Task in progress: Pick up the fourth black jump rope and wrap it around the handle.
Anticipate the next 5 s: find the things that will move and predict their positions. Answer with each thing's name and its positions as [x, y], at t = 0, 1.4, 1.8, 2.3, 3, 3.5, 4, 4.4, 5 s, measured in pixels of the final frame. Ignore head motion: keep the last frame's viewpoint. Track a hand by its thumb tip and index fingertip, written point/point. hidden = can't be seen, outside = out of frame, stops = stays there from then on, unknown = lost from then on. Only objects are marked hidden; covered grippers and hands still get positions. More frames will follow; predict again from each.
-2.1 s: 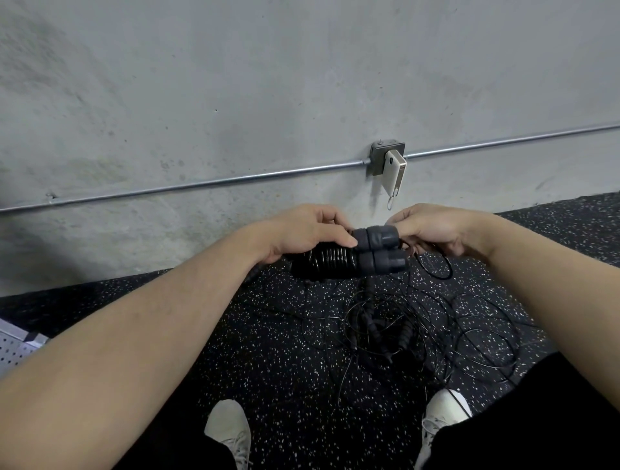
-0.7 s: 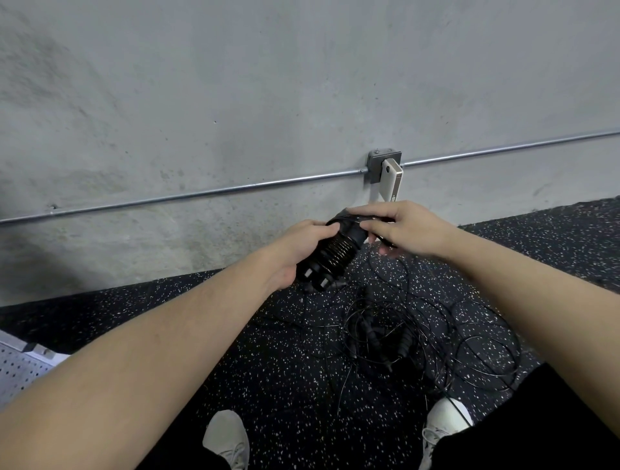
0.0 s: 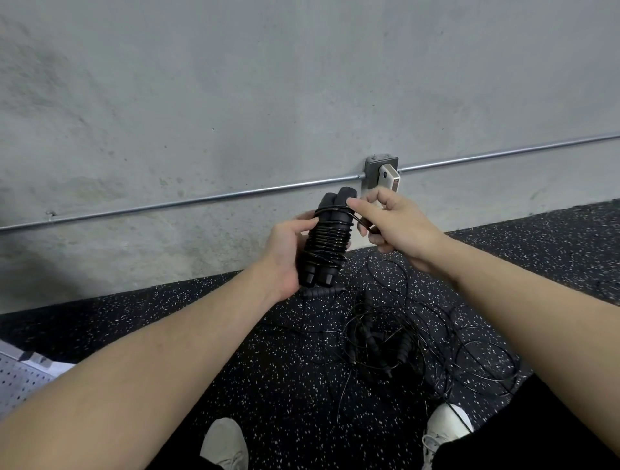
black jump rope wound around its handles: [327, 239] [329, 252] [328, 253] [340, 260] [334, 263] [335, 268] [328, 241] [333, 227] [333, 229]
left hand: [317, 226]/[326, 218] [323, 199]/[353, 232] [323, 203]/[354, 230] [332, 204]/[334, 199] [327, 205]/[331, 181] [347, 210]/[350, 186] [352, 242]/[341, 195] [344, 245]/[337, 197] [335, 250]/[327, 184]
right hand: [348, 199]/[361, 210] [338, 205]/[336, 201] [336, 209]/[347, 209] [341, 212]/[349, 211] [331, 217]/[335, 208] [342, 225]/[348, 205] [341, 218]/[352, 203] [342, 211]/[360, 222] [343, 206]/[348, 212]

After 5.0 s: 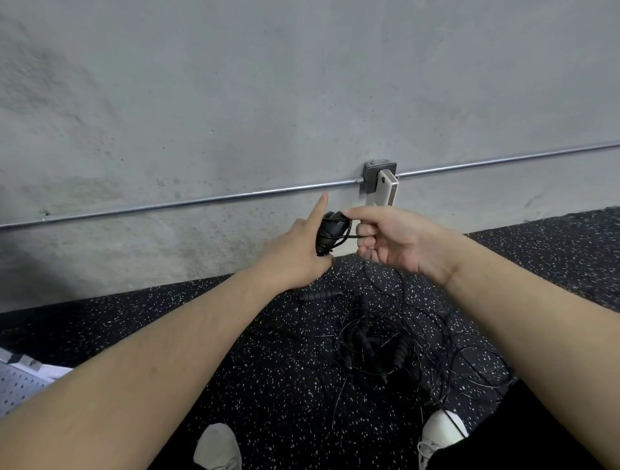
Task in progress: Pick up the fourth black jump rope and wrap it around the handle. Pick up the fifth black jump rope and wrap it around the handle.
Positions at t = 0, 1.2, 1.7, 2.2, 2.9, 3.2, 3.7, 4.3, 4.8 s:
black jump rope wound around its handles: [331, 235] [268, 258] [163, 318] [168, 375] [171, 342] [158, 380] [158, 380] hidden hidden
loose black jump rope: hidden [129, 325] [129, 325] [129, 325] [129, 325] [129, 325] [159, 321] [192, 276] [288, 239]
left hand: [334, 256]/[327, 189] [286, 248]/[274, 234] [178, 338]/[163, 317] [162, 395]/[152, 370] [171, 343]/[171, 332] [167, 336]/[162, 317] [159, 340]/[160, 328] [219, 287]/[222, 274] [304, 234]/[303, 224]
right hand: [342, 212]/[347, 218] [314, 245]/[307, 256] [218, 315]/[220, 318] [210, 355]/[210, 361] [211, 343]/[210, 350] [211, 330]/[210, 336] [220, 327]/[219, 331] [257, 293]/[259, 293] [339, 246]/[343, 241]

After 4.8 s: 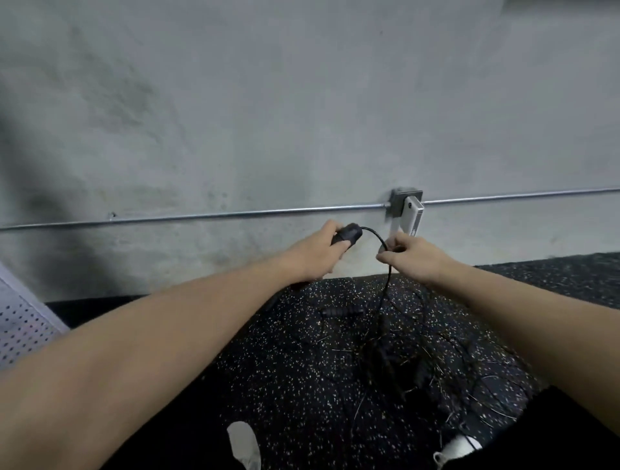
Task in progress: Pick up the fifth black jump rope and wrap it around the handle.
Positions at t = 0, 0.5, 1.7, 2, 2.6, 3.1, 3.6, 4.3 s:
loose black jump rope: [345, 236] [326, 239] [357, 244] [341, 234] [351, 230] [322, 235] [350, 238] [349, 235]
left hand: [345, 241]/[344, 234] [316, 226]/[307, 215] [366, 257]/[361, 262] [349, 238]/[347, 249] [367, 251]/[363, 255] [337, 223]/[336, 236] [365, 258]/[360, 263] [365, 253]/[364, 251]
right hand: [374, 254]/[378, 251] [387, 266]/[388, 282] [365, 253]/[377, 259] [370, 241]/[381, 252] [357, 245]/[368, 251] [376, 239]/[383, 253] [358, 248]/[373, 255] [361, 247]/[374, 251]

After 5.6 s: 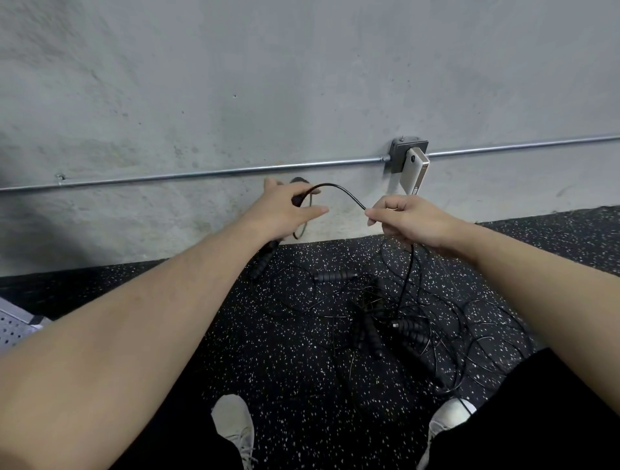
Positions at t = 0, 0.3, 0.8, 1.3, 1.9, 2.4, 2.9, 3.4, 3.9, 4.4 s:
loose black jump rope: [295, 199] [312, 197] [338, 200] [322, 188] [310, 198] [356, 200] [310, 206] [361, 212] [332, 194] [331, 200]
left hand: [326, 204]/[316, 185] [339, 218]/[333, 186] [364, 229]/[360, 207] [346, 176]/[341, 193] [341, 200]/[328, 182] [378, 212]/[370, 221] [333, 191]/[331, 192] [391, 219]/[381, 209] [353, 180]/[351, 190] [361, 199]/[354, 193]
right hand: [365, 211]/[370, 226] [367, 240]/[375, 251] [373, 236]/[379, 244] [385, 220]/[390, 259] [404, 206]/[429, 217] [370, 204]/[387, 222] [401, 206]/[423, 233] [378, 205]/[404, 210] [401, 203]/[401, 251] [406, 198]/[418, 194]

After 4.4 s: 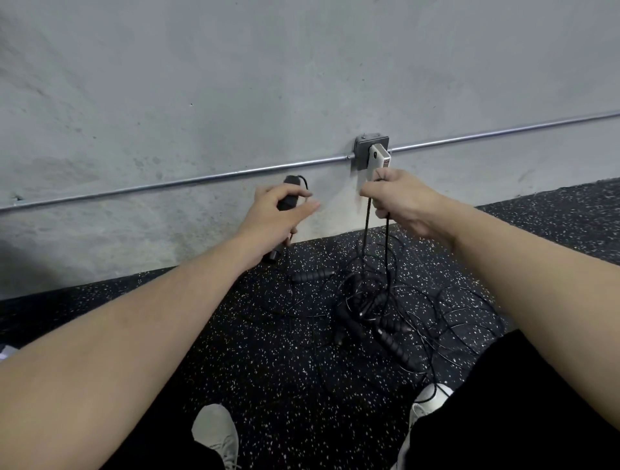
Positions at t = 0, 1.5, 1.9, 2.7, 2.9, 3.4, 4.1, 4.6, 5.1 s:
loose black jump rope: [287, 202] [342, 209] [355, 201] [363, 197] [349, 212] [408, 214] [346, 207] [400, 216] [314, 202]
left hand: [315, 198]/[309, 193] [371, 212]/[361, 208] [379, 204]/[370, 217] [400, 192]/[394, 202] [387, 228]/[376, 211] [431, 221]/[427, 237] [384, 207]/[374, 205] [419, 217]/[417, 233] [343, 183]/[341, 200]
right hand: [360, 194]/[370, 190] [360, 201]/[378, 203] [415, 206]/[430, 236] [439, 218]/[444, 259] [444, 205]/[464, 217] [421, 201]/[438, 227] [437, 208]/[461, 221] [411, 194]/[422, 233] [429, 236]/[439, 266]

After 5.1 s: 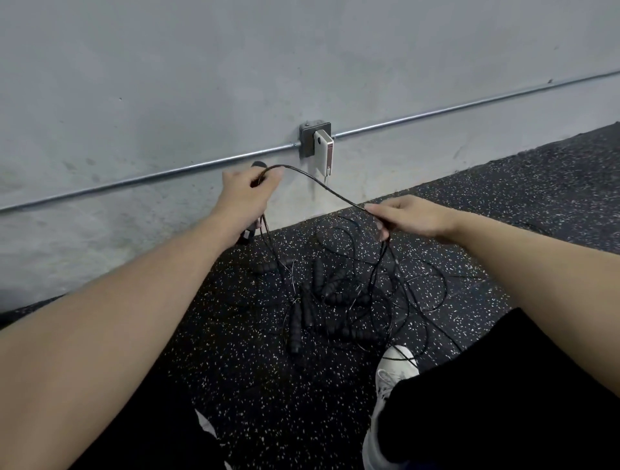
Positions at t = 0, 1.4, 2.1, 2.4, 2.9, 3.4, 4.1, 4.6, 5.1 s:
loose black jump rope: [255, 186] [306, 204] [340, 190] [311, 179] [298, 205] [362, 194] [311, 212] [383, 193] [348, 207]
left hand: [281, 164]/[281, 181] [315, 160]/[320, 173] [358, 206]/[350, 212] [339, 166]/[336, 177] [318, 208]/[313, 193] [377, 210]/[363, 214] [340, 218]/[322, 202] [400, 194]/[394, 211] [378, 215]/[356, 192]
right hand: [364, 207]/[377, 234] [361, 180]/[360, 200] [350, 196]/[362, 212] [367, 202]/[371, 217] [381, 202]/[387, 214] [374, 202]/[383, 216] [410, 174]/[430, 196] [408, 174]/[416, 202] [439, 201]/[452, 222]

